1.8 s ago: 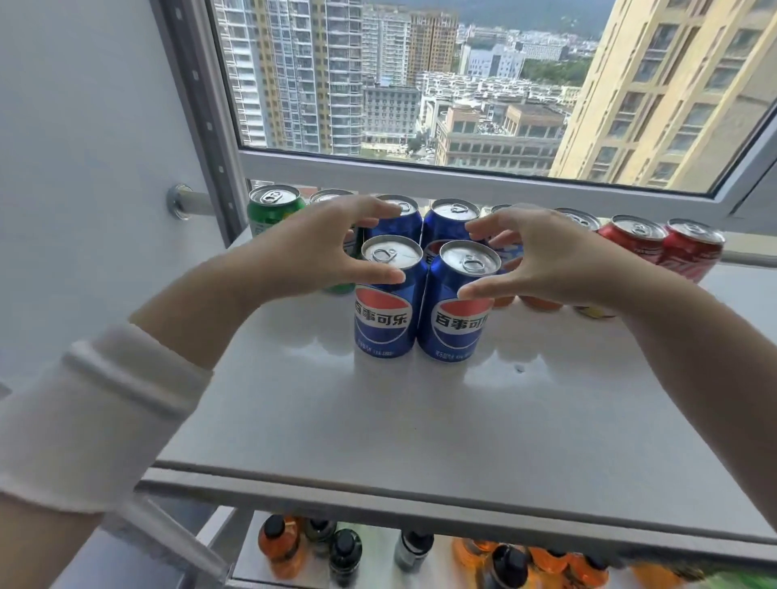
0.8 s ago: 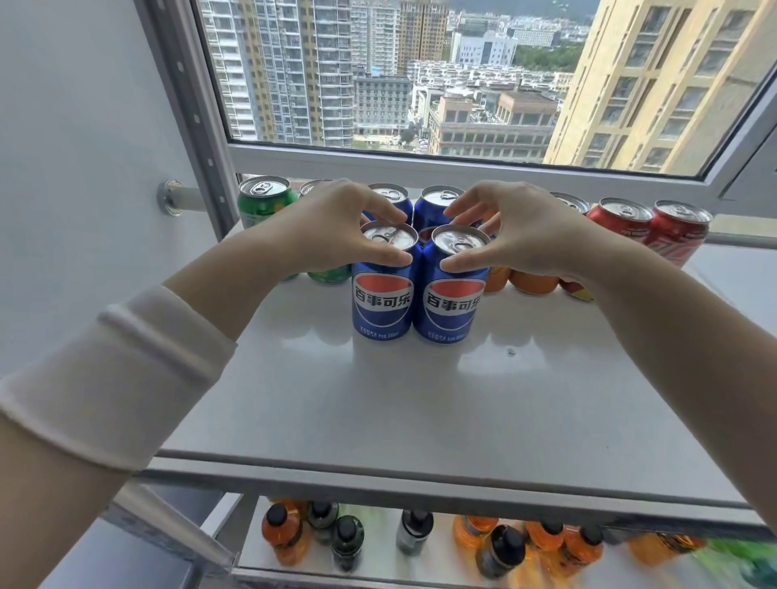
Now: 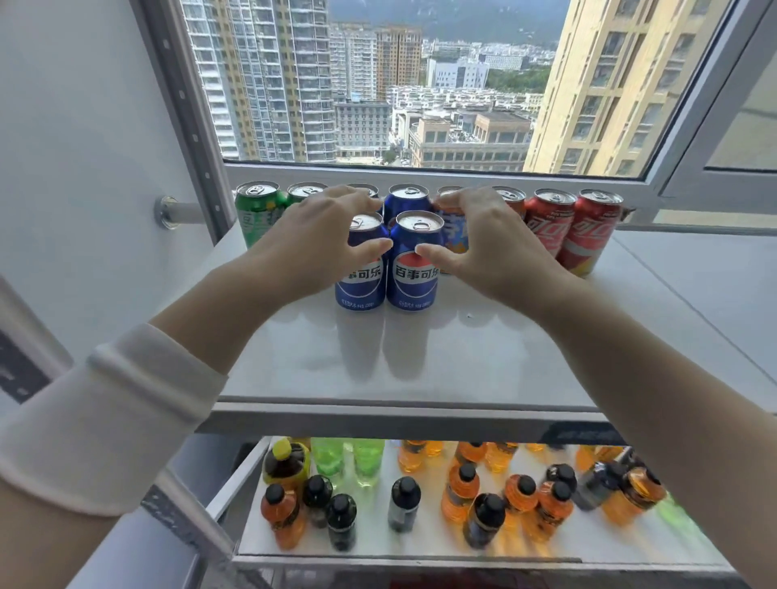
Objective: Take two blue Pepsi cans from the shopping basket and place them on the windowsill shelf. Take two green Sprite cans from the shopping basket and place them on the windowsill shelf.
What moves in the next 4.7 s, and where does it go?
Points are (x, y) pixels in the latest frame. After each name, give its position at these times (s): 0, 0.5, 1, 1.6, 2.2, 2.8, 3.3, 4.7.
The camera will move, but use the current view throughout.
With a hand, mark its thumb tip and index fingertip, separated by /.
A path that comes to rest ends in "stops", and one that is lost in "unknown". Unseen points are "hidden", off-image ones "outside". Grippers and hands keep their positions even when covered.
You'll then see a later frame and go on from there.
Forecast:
left hand: (392, 242)/(382, 194) (513, 440)/(482, 341) outside outside outside outside outside outside
right hand: (415, 245)/(436, 191) (532, 461)/(549, 359) outside outside outside outside outside outside

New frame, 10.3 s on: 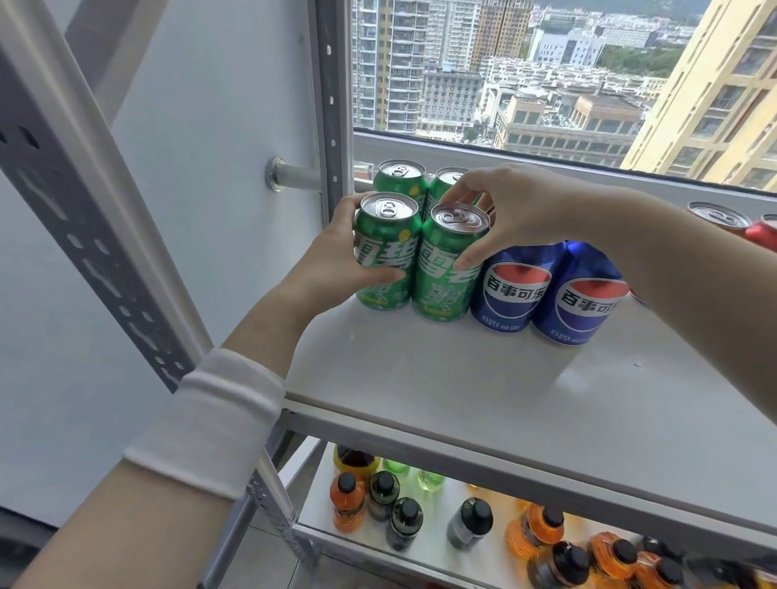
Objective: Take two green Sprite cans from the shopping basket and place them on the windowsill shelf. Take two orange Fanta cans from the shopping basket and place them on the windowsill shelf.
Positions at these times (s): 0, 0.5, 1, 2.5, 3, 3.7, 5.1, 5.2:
left hand: (404, 271)/(382, 198) (403, 264)/(352, 177) (583, 371)/(536, 241) outside outside outside outside outside
right hand: (450, 265)/(436, 201) (439, 257)/(449, 171) (667, 450)/(699, 292) outside outside outside outside outside

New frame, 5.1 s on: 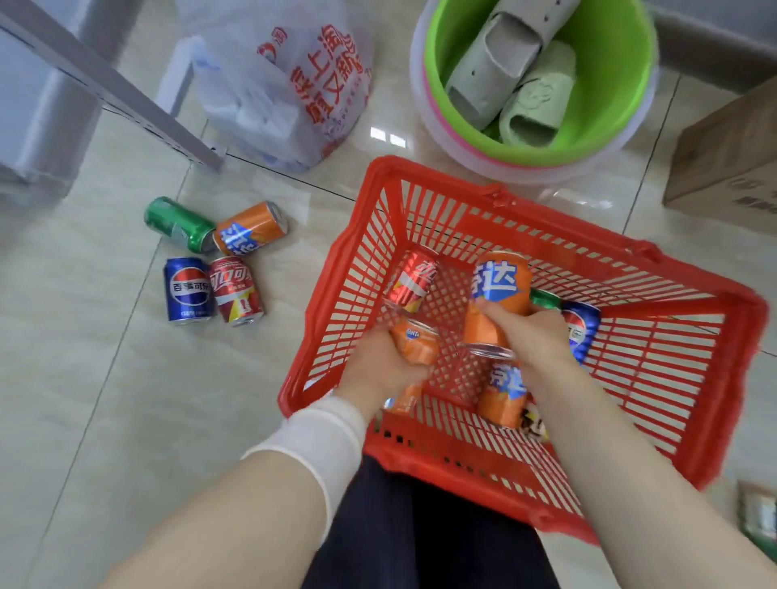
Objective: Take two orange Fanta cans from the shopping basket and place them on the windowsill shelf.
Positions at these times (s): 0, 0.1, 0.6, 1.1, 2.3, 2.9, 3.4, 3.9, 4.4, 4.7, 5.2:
orange Fanta can: (498, 304) (525, 327) hidden hidden hidden hidden hidden hidden hidden hidden hidden
right hand: (472, 300)/(489, 304) (500, 327)/(512, 327) unknown

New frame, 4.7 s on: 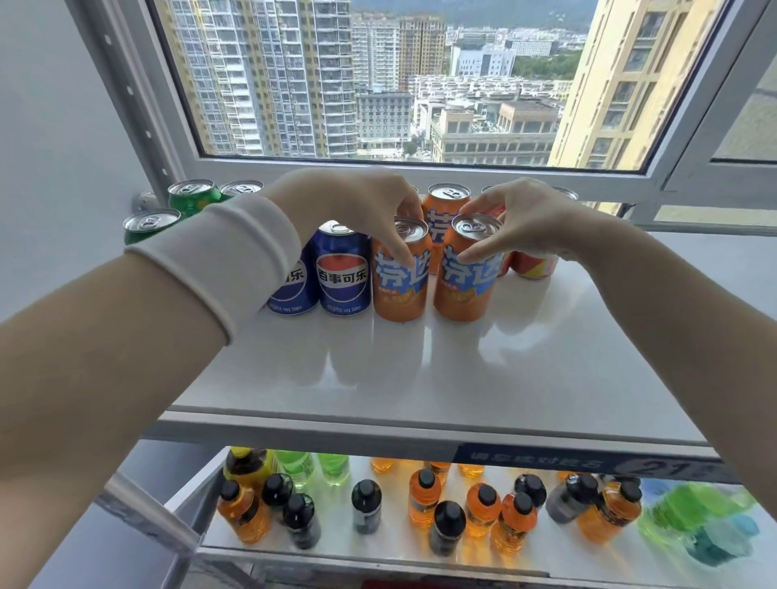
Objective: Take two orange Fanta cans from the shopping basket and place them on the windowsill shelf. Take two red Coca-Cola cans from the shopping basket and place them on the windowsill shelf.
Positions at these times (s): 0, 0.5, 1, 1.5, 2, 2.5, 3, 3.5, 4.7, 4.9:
left hand: (417, 262)/(422, 219) (417, 258)/(427, 219) (417, 265)/(424, 213) (415, 264)/(424, 209) (437, 229)/(440, 176) (496, 354)/(480, 253) outside outside outside outside
right hand: (456, 258)/(455, 214) (446, 257)/(444, 211) (453, 257)/(450, 202) (450, 252)/(450, 200) (473, 240)/(493, 187) (531, 369)/(558, 298) outside outside outside outside

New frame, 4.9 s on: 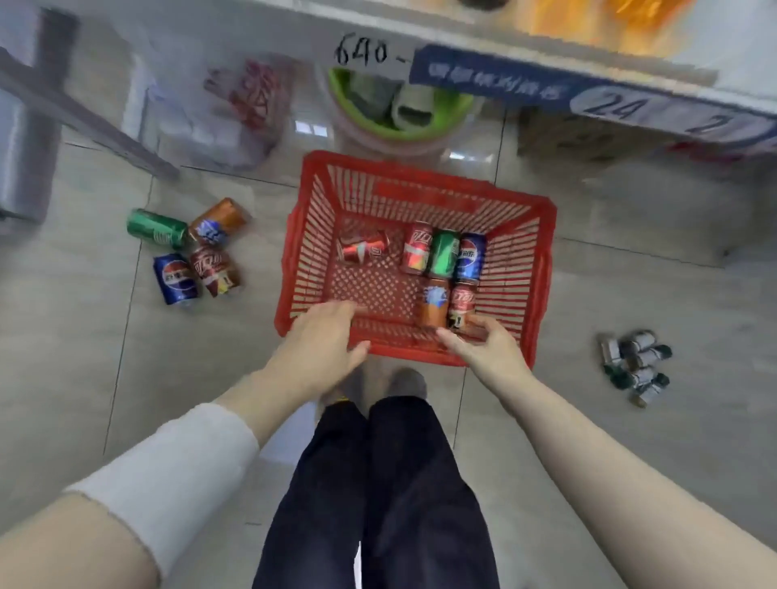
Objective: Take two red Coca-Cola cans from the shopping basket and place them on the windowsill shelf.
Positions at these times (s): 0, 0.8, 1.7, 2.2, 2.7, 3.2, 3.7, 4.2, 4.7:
red Coca-Cola can: (363, 248) (372, 247) (367, 278) hidden hidden hidden hidden hidden hidden
red Coca-Cola can: (416, 248) (406, 242) (451, 285) hidden hidden hidden hidden hidden hidden
left hand: (370, 335)/(366, 298) (372, 262)/(357, 234) (391, 291)/(368, 280) unknown
right hand: (435, 330)/(460, 315) (394, 255)/(423, 243) (435, 310)/(447, 291) unknown

